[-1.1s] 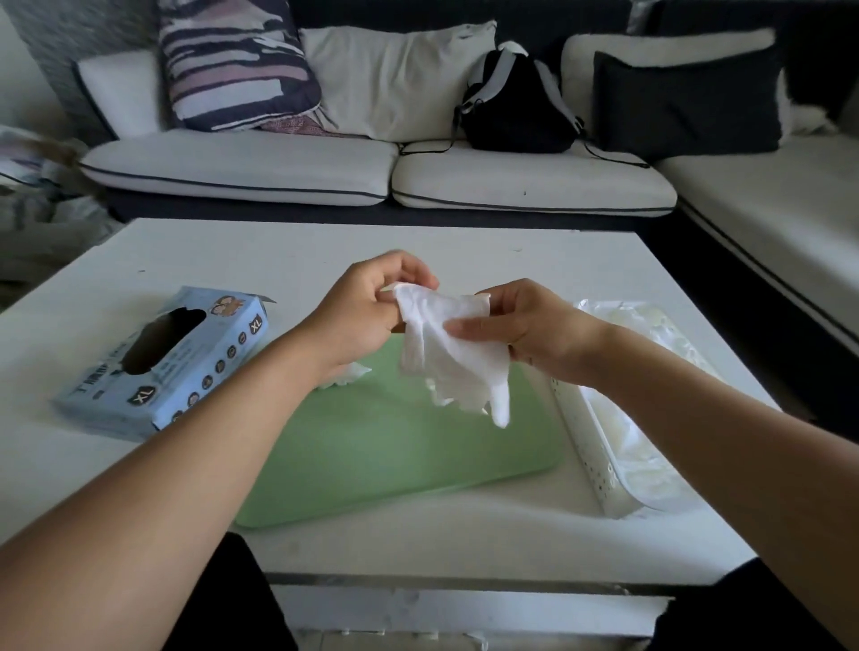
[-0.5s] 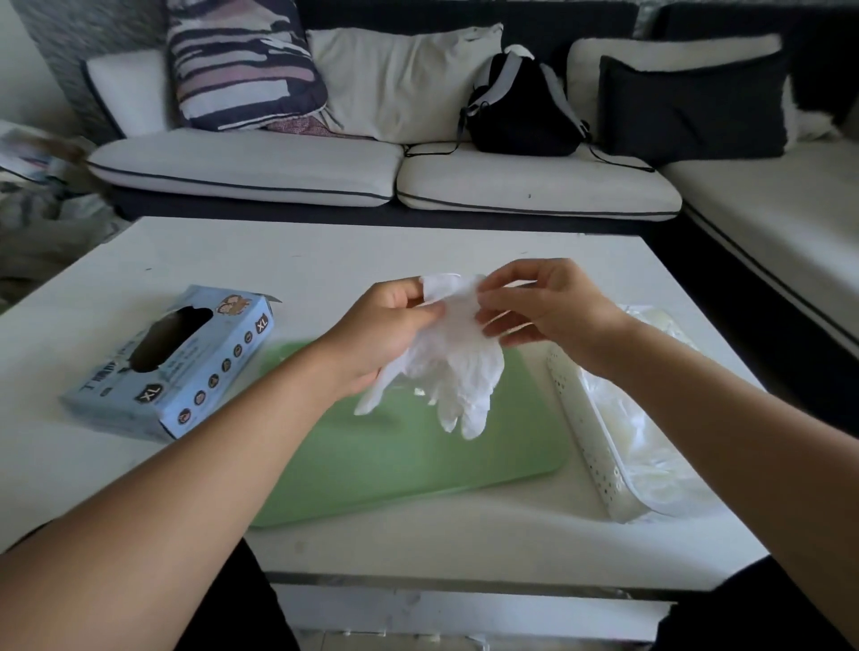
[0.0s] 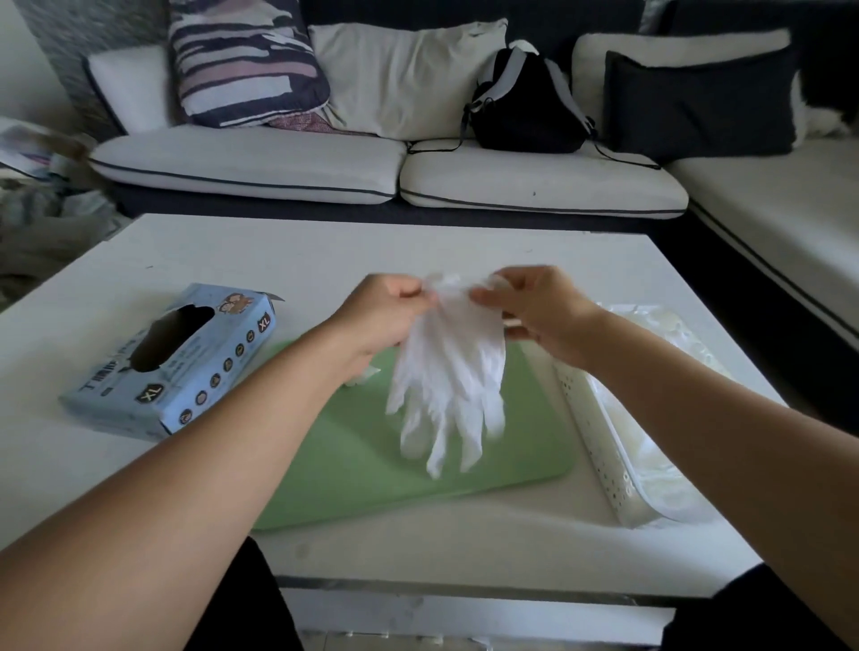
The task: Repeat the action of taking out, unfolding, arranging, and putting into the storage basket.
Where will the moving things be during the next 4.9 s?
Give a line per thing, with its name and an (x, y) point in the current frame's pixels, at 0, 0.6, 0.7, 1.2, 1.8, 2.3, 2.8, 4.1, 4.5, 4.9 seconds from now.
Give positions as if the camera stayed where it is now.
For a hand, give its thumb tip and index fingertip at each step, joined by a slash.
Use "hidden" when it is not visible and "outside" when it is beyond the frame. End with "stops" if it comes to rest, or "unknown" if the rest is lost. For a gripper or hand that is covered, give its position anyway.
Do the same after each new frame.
white disposable glove: (451, 362) (438, 388) (440, 398) (425, 421) (440, 427) stops
white disposable glove: (362, 375) (362, 375) (362, 375) (345, 365) (369, 304) (443, 324) (444, 339) (434, 319) (435, 367) (436, 397)
left hand: (436, 296)/(440, 315) (411, 450)/(424, 456) (414, 457)/(439, 459) (352, 384)/(327, 343) (377, 302)/(385, 294) (399, 306)/(410, 338) (442, 258)/(446, 273) (413, 355)/(422, 352) (416, 410)/(433, 417) (396, 460)/(419, 461)
right hand: (469, 298)/(477, 300) (477, 445)/(465, 438) (480, 457)/(473, 454) (451, 479)/(421, 393) (415, 308)/(412, 327) (466, 286)/(461, 276) (456, 265)/(457, 234) (467, 348)/(467, 347) (479, 415)/(465, 413) (483, 445)/(471, 451)

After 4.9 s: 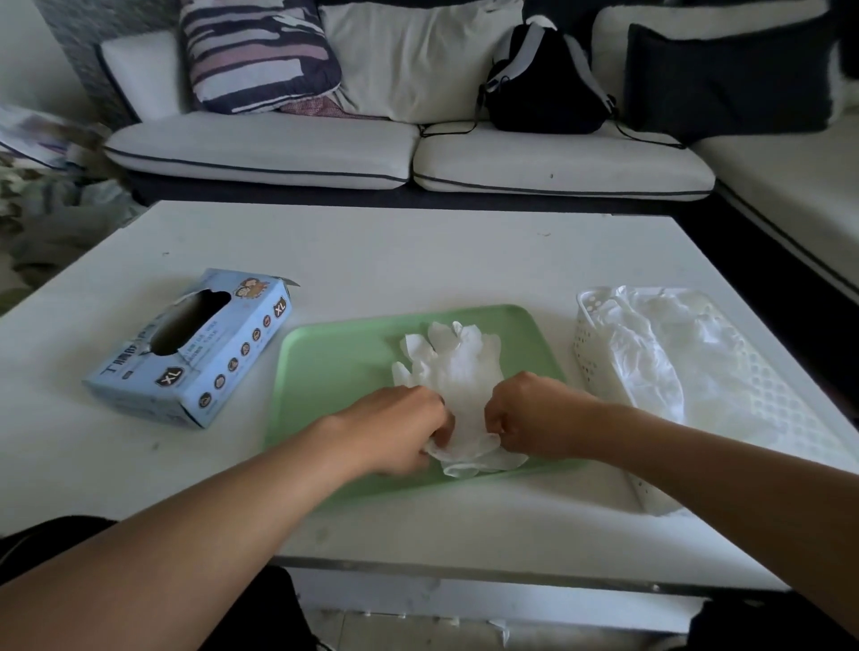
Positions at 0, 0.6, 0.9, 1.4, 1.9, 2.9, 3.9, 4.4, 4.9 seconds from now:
white disposable glove: (464, 409) (464, 409) (472, 397) (486, 364) (483, 331) outside (806, 395) (811, 406) (767, 418)
white disposable glove: (458, 383) (464, 389) (463, 383) (478, 365) (467, 325) (797, 195) (704, 383) (715, 396) (688, 407)
left hand: (415, 447)/(438, 447) (462, 454)/(453, 462) (485, 469)/(451, 469) (474, 390)/(458, 389) (477, 269)/(483, 267) (743, 192)/(710, 235) (704, 431)/(671, 384) (730, 457)/(670, 371) (713, 469)/(651, 415)
right hand: (504, 432)/(491, 438) (503, 452)/(505, 431) (511, 460)/(497, 442) (500, 371)/(501, 370) (511, 272)/(486, 274) (848, 183)/(829, 221) (709, 438)/(681, 354) (733, 474)/(677, 335) (693, 464)/(638, 344)

